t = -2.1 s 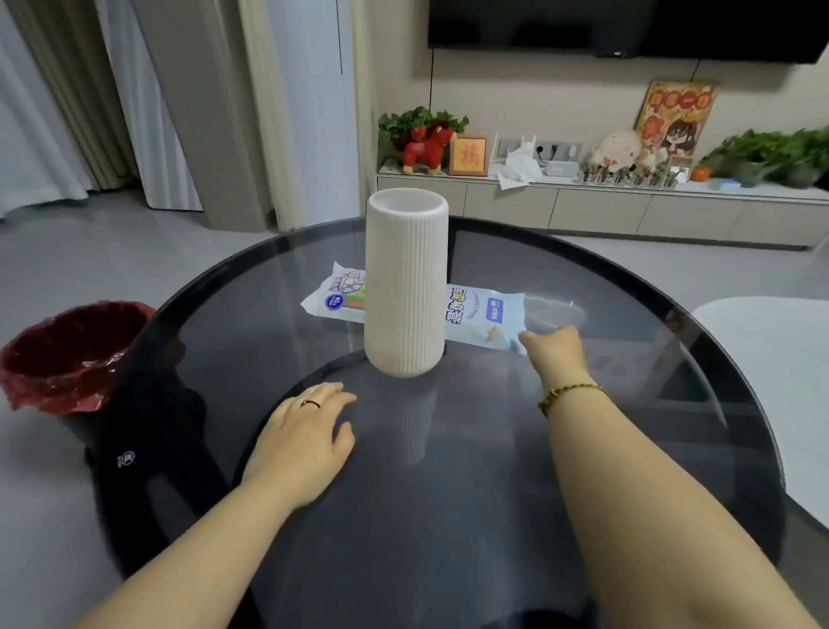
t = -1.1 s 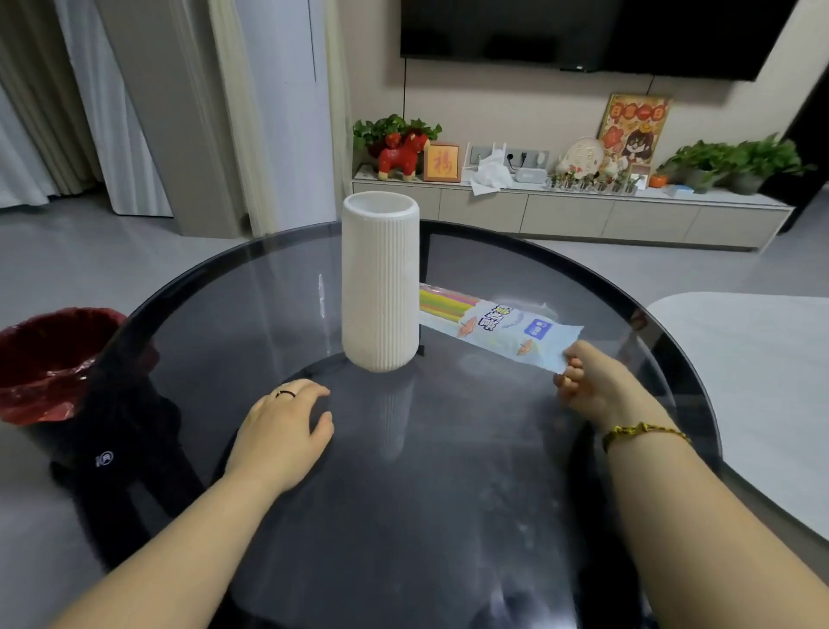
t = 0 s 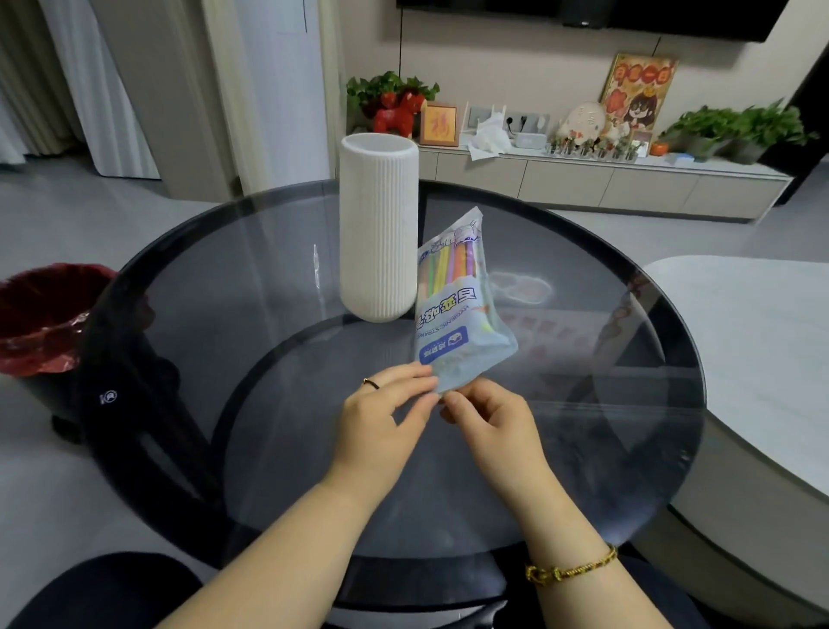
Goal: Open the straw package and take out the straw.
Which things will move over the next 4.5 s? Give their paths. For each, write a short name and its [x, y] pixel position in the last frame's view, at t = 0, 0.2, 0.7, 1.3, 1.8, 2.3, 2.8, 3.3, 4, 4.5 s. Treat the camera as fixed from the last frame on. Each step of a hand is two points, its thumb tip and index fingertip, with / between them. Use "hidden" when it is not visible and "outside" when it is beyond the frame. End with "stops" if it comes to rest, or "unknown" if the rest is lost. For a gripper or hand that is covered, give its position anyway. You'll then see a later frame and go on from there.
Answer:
light blue straw package: [452, 301] [452, 302] [469, 303] [456, 296] [461, 295] [461, 312] [472, 322] [517, 269] [501, 322] [499, 378]
left hand: [427, 395]/[430, 375] [431, 389]/[432, 385] [443, 375]/[435, 382] [398, 346]/[399, 357] [426, 373]/[424, 365] [375, 345]/[392, 335] [369, 349]/[377, 352] [344, 327]/[389, 334] [359, 346]/[355, 338] [356, 372]/[361, 346]
right hand: [440, 391]/[435, 402] [436, 391]/[432, 402] [457, 389]/[452, 410] [444, 383]/[430, 419] [460, 381]/[452, 418] [498, 390]/[484, 366] [479, 312]/[415, 314] [412, 332]/[443, 303] [429, 350]/[418, 331] [413, 353]/[415, 344]

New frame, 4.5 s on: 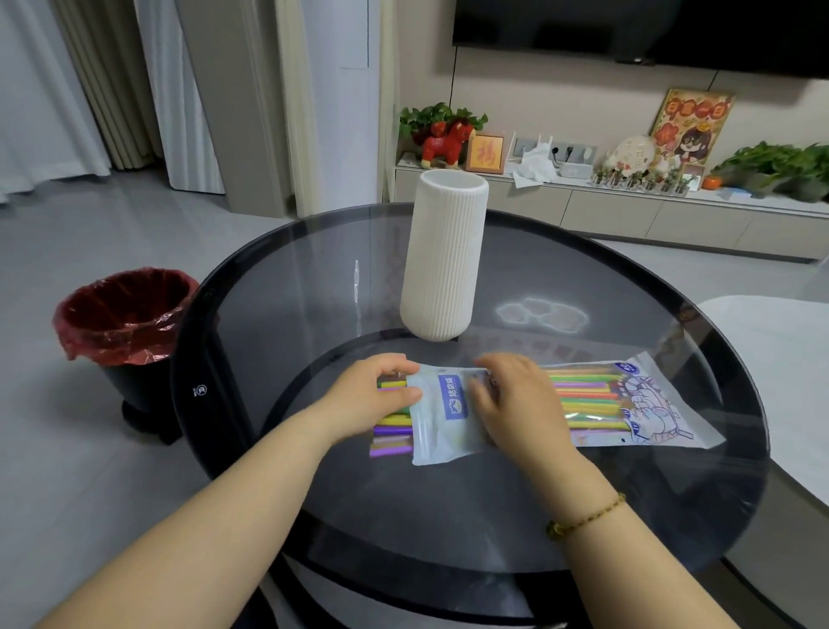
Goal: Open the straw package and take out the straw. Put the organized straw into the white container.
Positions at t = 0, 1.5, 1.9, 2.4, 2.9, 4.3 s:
light blue straw package: [560, 405] [577, 401] [571, 394] stops
bunch of multicolored straws: hidden [373, 384] [326, 382] [299, 336] [210, 69] [281, 206]
left hand: [418, 388]/[422, 363] [237, 380]/[236, 381] [191, 380]/[189, 382] [142, 339]/[91, 264] [263, 38]/[236, 25] [325, 169]/[310, 176]
right hand: [473, 374]/[473, 366] [491, 374]/[486, 363] [315, 427]/[313, 352] [302, 341]/[300, 346] [232, 153]/[195, 145] [265, 299]/[258, 299]

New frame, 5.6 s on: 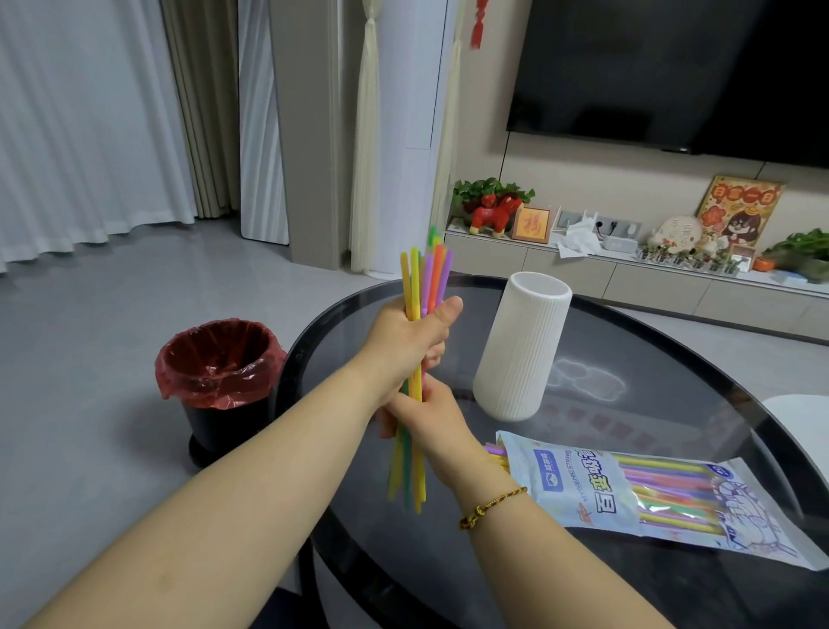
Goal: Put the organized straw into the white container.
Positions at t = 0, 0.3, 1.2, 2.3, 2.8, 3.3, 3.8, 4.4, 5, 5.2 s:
light blue straw package: [648, 495] [648, 495] [648, 495] [648, 495] [648, 495] [648, 495] [648, 495] [676, 506] [676, 508] [667, 511]
white ribbed container: [522, 348] [522, 348] [522, 348] [437, 329] [377, 340] stops
bunch of multicolored straws: [417, 370] [460, 331] [462, 186] [436, 249] [366, 256] stops
bunch of multicolored straws: hidden hidden hidden hidden hidden hidden hidden [509, 467] [443, 455] [422, 432]
left hand: [458, 297]/[438, 321] [493, 278]/[481, 295] [451, 127]/[458, 149] [455, 222]/[446, 229] [389, 260]/[393, 257] [381, 274]/[376, 262] [449, 442]/[452, 426] [483, 453]/[483, 447] [330, 433]/[336, 425] [309, 411]/[317, 411]
right hand: [380, 397]/[381, 401] [420, 356]/[432, 361] [507, 322]/[591, 296] [412, 346]/[465, 287] [350, 362]/[407, 297] [407, 367]/[435, 317] [547, 435]/[530, 426] [557, 451]/[541, 445] [555, 449]/[552, 426] [449, 453]/[465, 390]

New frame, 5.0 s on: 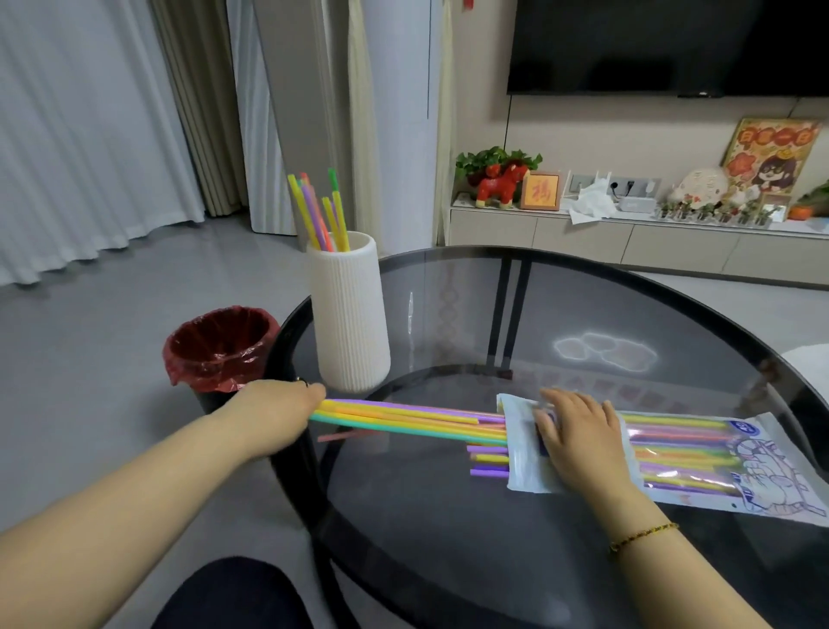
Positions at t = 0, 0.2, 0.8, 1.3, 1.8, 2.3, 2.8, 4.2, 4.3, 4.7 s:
light blue straw package: [654, 457] [634, 457] stops
bunch of multicolored straws: [421, 419] [394, 395] [370, 318] [359, 301] [383, 373] [451, 268] [479, 90] [358, 219] stops
left hand: [304, 401]/[311, 394] [278, 380]/[287, 380] [266, 342]/[239, 279] [399, 248]/[388, 259] [409, 269]/[413, 290] [305, 251]/[280, 223] [368, 272]/[294, 216] [364, 279]/[335, 242] [357, 295]/[325, 253] [422, 407]/[418, 375]
right hand: [535, 407]/[536, 385] [416, 413]/[434, 351] [380, 356]/[384, 368] [341, 357]/[340, 369] [355, 378]/[353, 379] [424, 272]/[411, 266] [438, 88]/[420, 100] [335, 204]/[342, 205] [346, 204]/[355, 199] [473, 339]/[478, 334]

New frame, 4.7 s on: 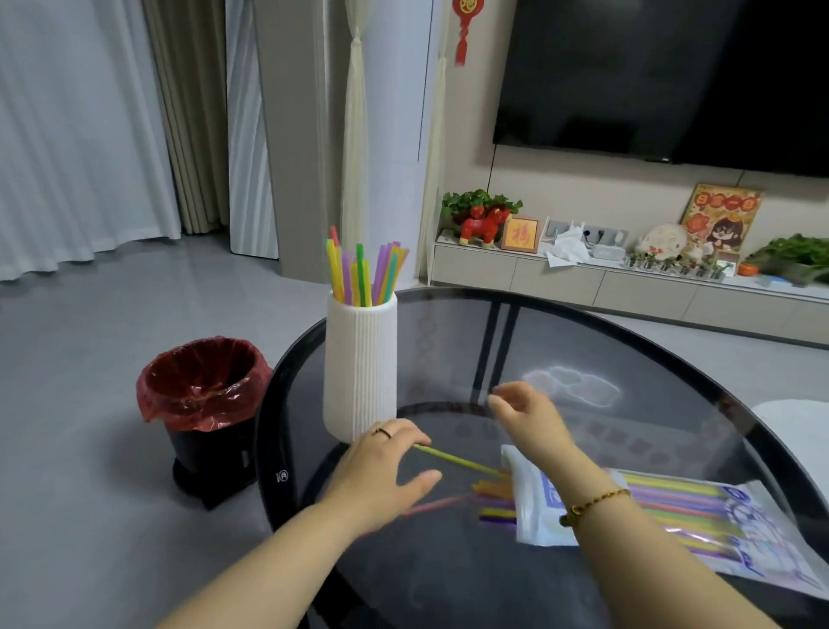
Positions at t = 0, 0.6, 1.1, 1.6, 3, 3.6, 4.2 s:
light blue straw package: [667, 512] [685, 520] [684, 519] [669, 520] [527, 494] stops
few pink and yellow straws: [447, 501] [447, 501] [436, 467] [337, 428] [396, 416] [435, 375] [526, 202]
left hand: [439, 467]/[432, 432] [459, 499]/[476, 439] [468, 464]/[457, 461] [361, 421]/[356, 422] [438, 313]/[437, 326] [373, 278]/[406, 294] [394, 322]/[327, 265]
right hand: [487, 396]/[489, 389] [545, 470]/[548, 451] [547, 470]/[547, 454] [548, 473]/[551, 451] [369, 410]/[368, 428] [404, 341]/[414, 382] [485, 173]/[463, 220]

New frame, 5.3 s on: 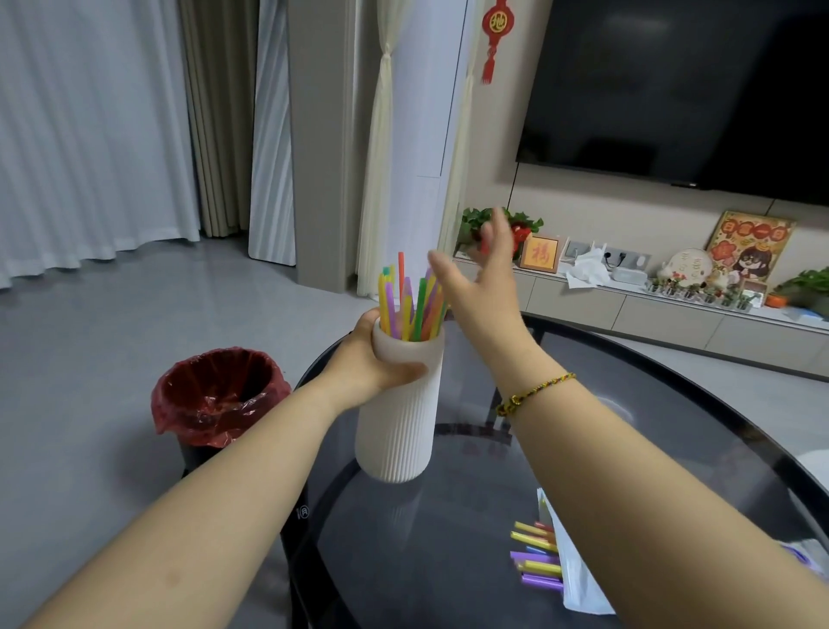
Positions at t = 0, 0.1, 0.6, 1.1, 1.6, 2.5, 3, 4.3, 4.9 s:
light blue straw package: [580, 577] [580, 577] [580, 577] [750, 604] [763, 606] [755, 601] [753, 598] [759, 628] [759, 628]
white ribbed container: [399, 405] [399, 404] [400, 407] [418, 401] stops
small bunch of yellow and orange straws: hidden hidden hidden hidden [542, 544] [530, 540] [532, 537] [445, 468] [459, 465]
left hand: [428, 361]/[412, 321] [429, 362]/[406, 315] [423, 365]/[399, 318] [433, 477]/[432, 464] [555, 570]/[555, 516] [484, 537]/[478, 501] [492, 522]/[498, 518] [405, 473]/[436, 397] [516, 373]/[504, 414]
right hand: [432, 250]/[488, 206] [455, 239]/[498, 177] [465, 290]/[471, 241] [587, 512]/[588, 484] [588, 526]/[581, 496] [590, 526]/[582, 498] [592, 524]/[582, 497] [438, 490]/[440, 526] [407, 483]/[432, 514]

